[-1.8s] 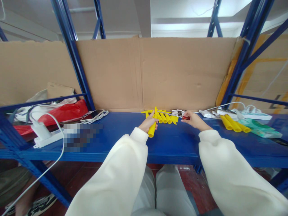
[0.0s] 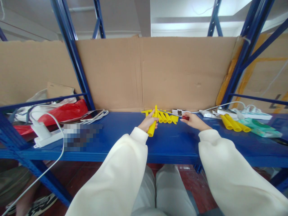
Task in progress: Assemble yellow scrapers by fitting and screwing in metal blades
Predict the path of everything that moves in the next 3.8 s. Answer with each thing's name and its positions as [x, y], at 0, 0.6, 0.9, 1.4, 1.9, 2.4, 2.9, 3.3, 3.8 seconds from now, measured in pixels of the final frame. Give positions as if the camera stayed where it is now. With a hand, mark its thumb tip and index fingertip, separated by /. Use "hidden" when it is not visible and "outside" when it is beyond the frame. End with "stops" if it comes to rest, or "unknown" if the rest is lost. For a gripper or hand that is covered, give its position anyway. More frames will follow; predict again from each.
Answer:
red-handled screwdriver: [179, 116] [179, 116] [179, 116] [179, 117] [179, 118] [179, 117] [179, 119] [178, 120] [178, 125]
right hand: [180, 119]/[183, 118] [180, 119]/[181, 120] [181, 119]/[180, 120] [181, 119]/[180, 120] [181, 121]/[182, 118] [180, 119]/[182, 119] [180, 121]/[181, 123] [181, 122]/[182, 123] [180, 126]/[181, 125]

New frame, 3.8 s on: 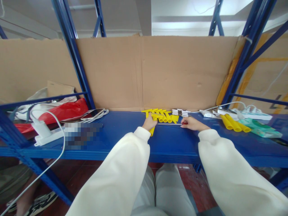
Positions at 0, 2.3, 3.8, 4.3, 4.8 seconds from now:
left hand: [156, 122]/[152, 113] [156, 118]/[156, 112] [151, 111]/[150, 111] [150, 111]/[150, 111] [151, 118]/[151, 116]
right hand: [180, 125]/[182, 125] [183, 110]/[186, 110] [166, 108]/[168, 107] [166, 109]/[168, 110] [169, 106]/[171, 109]

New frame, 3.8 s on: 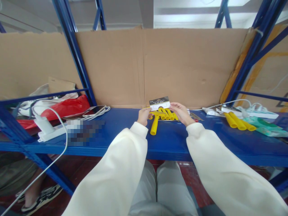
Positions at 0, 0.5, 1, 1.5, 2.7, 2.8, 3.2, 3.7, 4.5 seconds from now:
yellow scraper: [156, 121] [156, 121] [156, 121] [156, 120] [162, 117] [163, 118] [164, 119] stops
black and white card sleeve: [160, 103] [159, 103] [165, 101] [165, 102] [157, 110] [157, 110] [158, 107] [158, 106] [156, 107]
left hand: [153, 108]/[152, 108] [152, 108]/[152, 108] [153, 115]/[152, 113] [161, 115]/[158, 114] [156, 108]/[155, 108] [157, 108]/[156, 108] [153, 107]/[156, 108] [157, 107]/[156, 109] [156, 108]/[153, 109]
right hand: [168, 106]/[170, 104] [168, 107]/[170, 107] [172, 103]/[174, 106] [171, 103]/[174, 106] [164, 110]/[168, 112] [164, 110]/[167, 112] [164, 107]/[168, 111] [164, 109]/[167, 110] [160, 115]/[163, 102]

